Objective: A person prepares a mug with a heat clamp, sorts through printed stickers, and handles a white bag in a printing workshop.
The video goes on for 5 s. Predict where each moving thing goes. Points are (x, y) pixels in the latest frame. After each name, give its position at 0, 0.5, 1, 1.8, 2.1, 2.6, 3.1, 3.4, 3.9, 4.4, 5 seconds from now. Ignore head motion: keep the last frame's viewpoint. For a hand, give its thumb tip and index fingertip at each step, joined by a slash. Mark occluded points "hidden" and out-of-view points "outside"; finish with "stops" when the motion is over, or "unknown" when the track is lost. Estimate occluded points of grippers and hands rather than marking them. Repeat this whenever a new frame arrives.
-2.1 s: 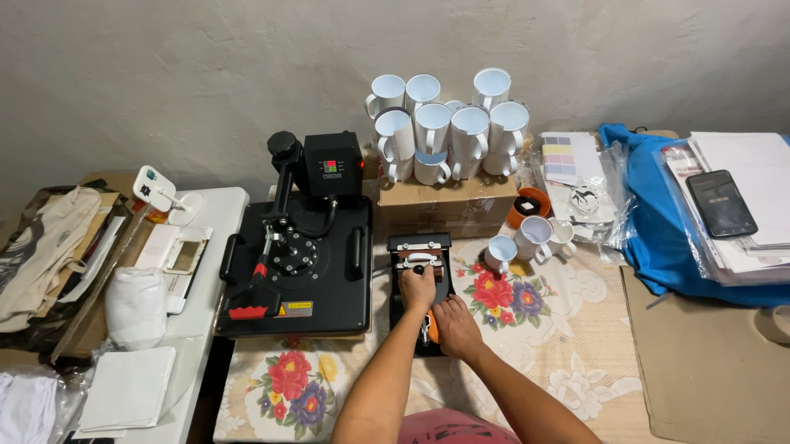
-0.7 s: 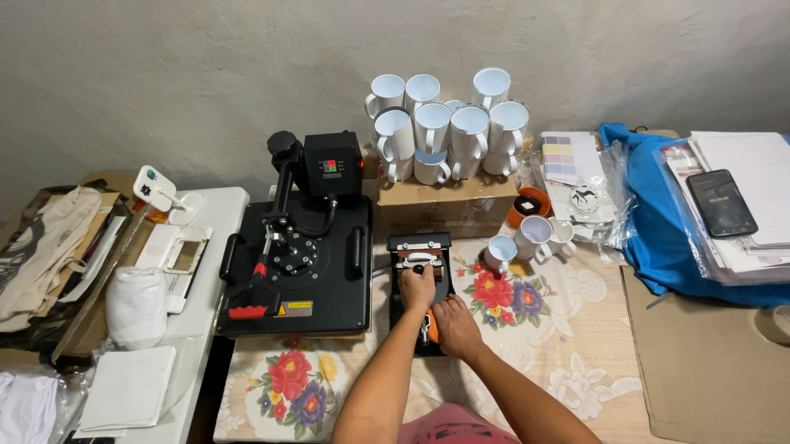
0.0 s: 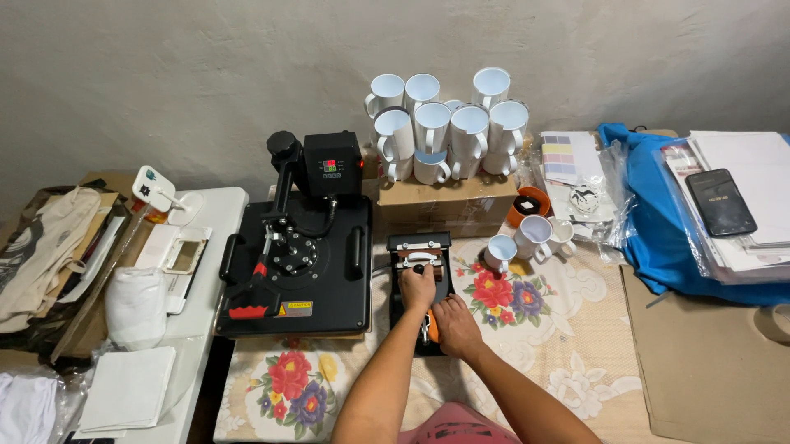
left hand: (425, 265)/(429, 280) (424, 266)/(427, 280) (424, 265)/(427, 279) (425, 265)/(428, 279) (424, 266)/(428, 279) (425, 266)/(429, 280) (428, 265)/(430, 281) (430, 262)/(432, 279) (421, 249)/(434, 283) stops

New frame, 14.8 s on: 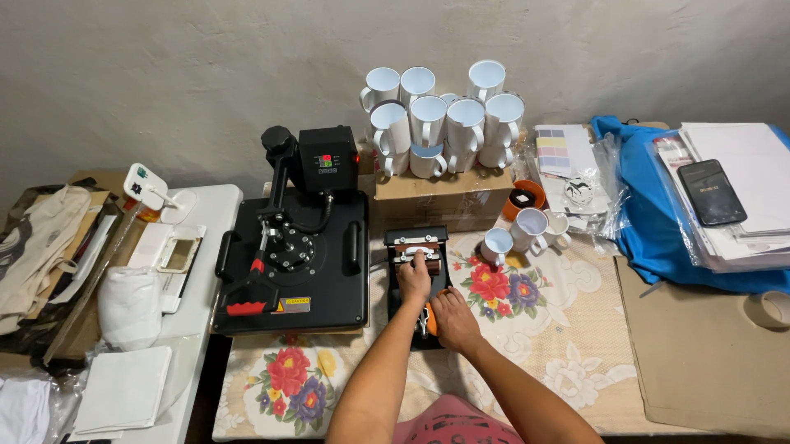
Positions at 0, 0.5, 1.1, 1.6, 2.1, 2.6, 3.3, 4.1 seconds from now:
small white mug: (416, 250) (416, 250) (416, 250) (416, 250) (405, 254) (416, 256) (516, 313) (599, 327)
orange cloth: (432, 318) (431, 318) (438, 323) (457, 303) (416, 241) (429, 264) (532, 319) (579, 348)
brown heat-resistant sheet: hidden hidden hidden hidden hidden hidden (497, 318) (515, 305)
black-handled mug press lever: (417, 276) (417, 277) (422, 304) (433, 371) (441, 371) (439, 377) stops
left hand: (419, 250)/(430, 273) (422, 250)/(431, 274) (431, 283)/(433, 311) (452, 402)/(440, 402) (441, 404)/(447, 392) (443, 422)/(442, 423) (493, 379)/(487, 376) (518, 329)/(513, 319)
right hand: (443, 328)/(433, 303) (440, 320)/(434, 304) (445, 324)/(438, 309) (461, 304)/(466, 302) (407, 270)/(418, 254) (417, 257)/(419, 245) (539, 318)/(537, 307) (601, 358)/(612, 346)

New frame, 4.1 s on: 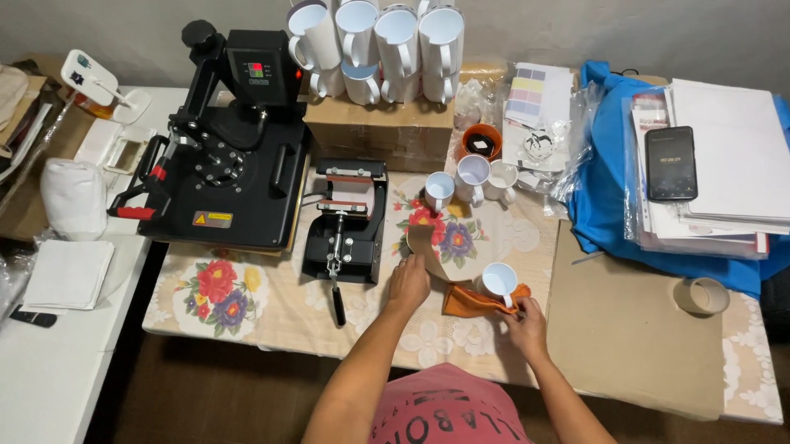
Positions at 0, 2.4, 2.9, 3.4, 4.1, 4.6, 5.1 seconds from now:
small white mug: (497, 282) outside outside outside outside hidden hidden
orange cloth: (479, 300) outside outside outside outside (383, 420) (501, 411)
brown heat-resistant sheet: (427, 250) hidden hidden hidden (424, 278) stops
right hand: (496, 312)/(510, 302) outside outside outside (185, 411)/(184, 421) (407, 395)/(402, 401) (533, 394)/(524, 393)

